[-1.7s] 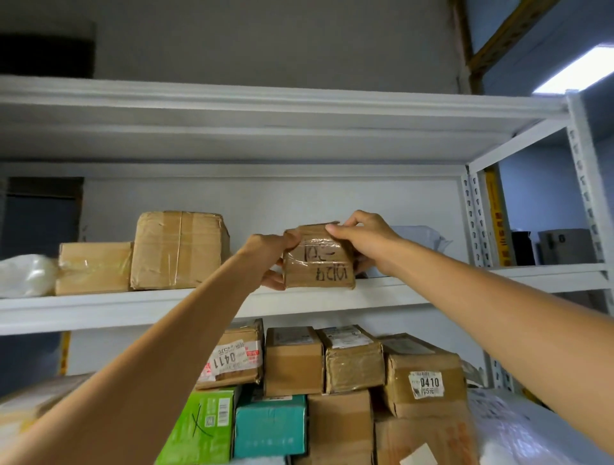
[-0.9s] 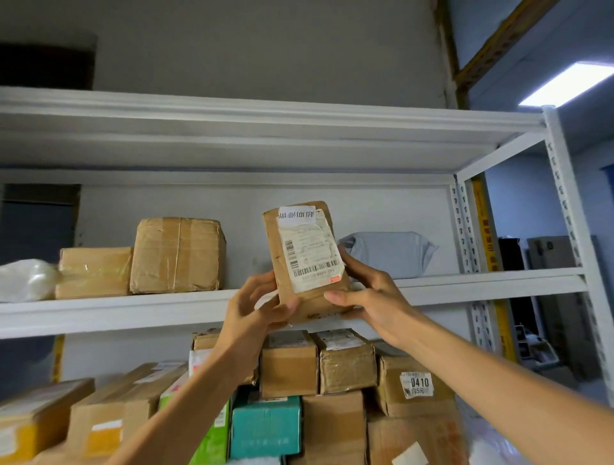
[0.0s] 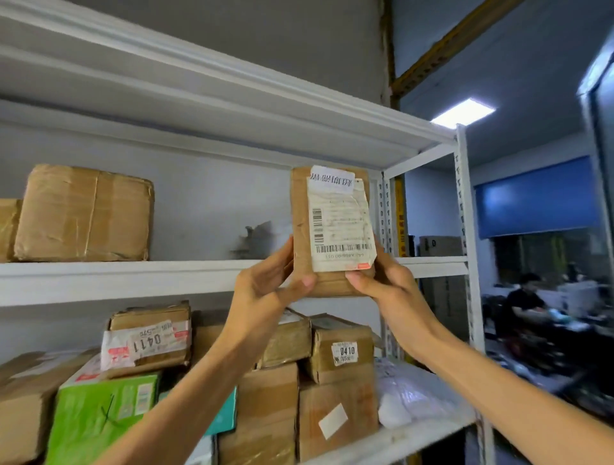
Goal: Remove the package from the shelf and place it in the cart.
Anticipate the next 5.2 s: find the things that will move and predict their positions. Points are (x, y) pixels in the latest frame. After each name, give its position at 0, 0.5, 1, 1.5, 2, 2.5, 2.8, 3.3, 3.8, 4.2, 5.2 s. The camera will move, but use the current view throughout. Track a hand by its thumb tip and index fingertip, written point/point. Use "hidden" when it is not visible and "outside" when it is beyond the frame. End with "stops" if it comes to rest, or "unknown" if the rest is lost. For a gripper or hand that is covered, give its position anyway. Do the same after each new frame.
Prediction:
small cardboard box with handwritten numbers: (333, 230) outside hidden hidden hidden hidden hidden hidden hidden hidden hidden
left hand: (317, 282)/(308, 239) outside unknown
right hand: (346, 277)/(354, 230) outside unknown

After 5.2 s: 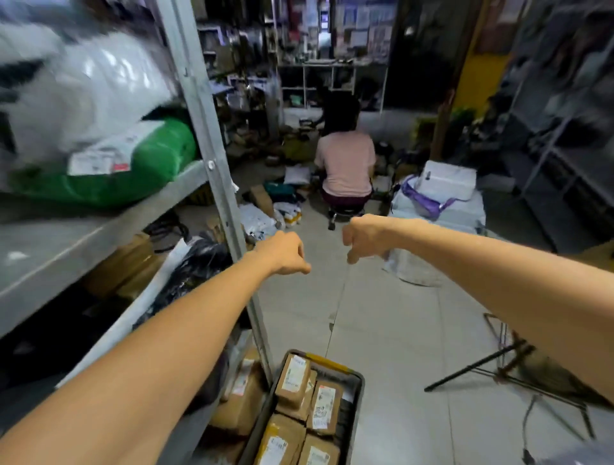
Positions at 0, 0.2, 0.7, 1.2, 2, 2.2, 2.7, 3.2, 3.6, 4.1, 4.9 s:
left hand: (309, 269)/(299, 268) (282, 287)/(268, 283) (178, 375)/(178, 369) unknown
right hand: (349, 260)/(353, 249) (334, 263)/(337, 249) (313, 335)/(324, 305) unknown

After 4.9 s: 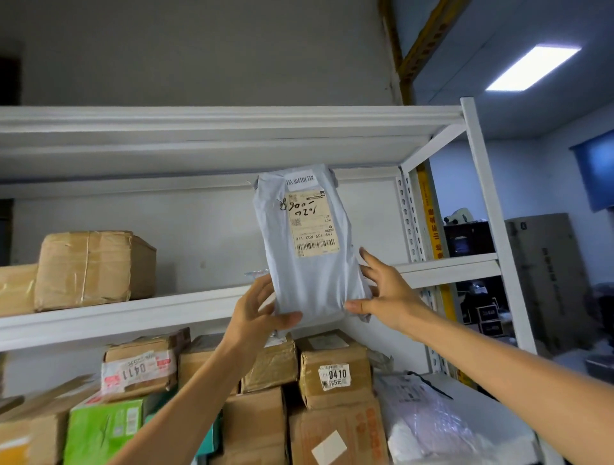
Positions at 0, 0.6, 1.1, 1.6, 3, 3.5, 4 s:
gray plastic mailer package: (309, 245) (439, 247) outside outside hidden hidden hidden
left hand: (302, 325)/(291, 278) (444, 351)/(426, 302) outside outside unknown
right hand: (342, 310)/(354, 247) (499, 343)/(497, 264) outside outside unknown

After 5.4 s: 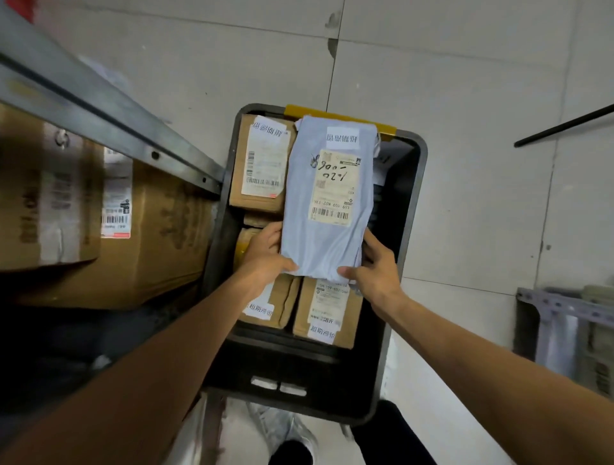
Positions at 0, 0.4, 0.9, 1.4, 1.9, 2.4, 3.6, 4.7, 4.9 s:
left hand: (298, 269)/(293, 225) (295, 271)/(287, 224) (358, 186)/(344, 114) unknown
right hand: (338, 273)/(347, 229) (336, 258)/(343, 235) (471, 161)/(455, 106) unknown

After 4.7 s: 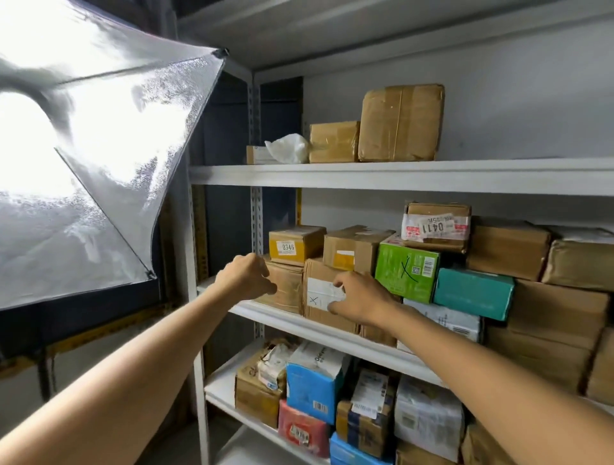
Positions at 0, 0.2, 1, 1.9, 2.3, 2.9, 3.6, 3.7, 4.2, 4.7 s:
small cardboard box with yellow ends, labeled 0346: (296, 244) (296, 244) (286, 241) (276, 229) (274, 231) (265, 240) (266, 236) (265, 234) (254, 234) (265, 229)
left hand: (278, 287)/(270, 273) (275, 274)/(270, 262) (271, 246)/(269, 238) (254, 247)/(253, 231) (255, 260)/(256, 238) (248, 265)/(245, 230) (247, 245)/(252, 229) (245, 240)/(253, 230) (227, 224)/(246, 231) (239, 231)/(249, 220)
right hand: (328, 304)/(331, 286) (308, 277)/(313, 262) (289, 250)/(299, 231) (278, 253)/(297, 233) (278, 259)/(293, 235) (272, 258)/(292, 229) (279, 231)/(290, 236) (277, 225)/(288, 233) (272, 234)/(271, 226) (295, 215)/(293, 222)

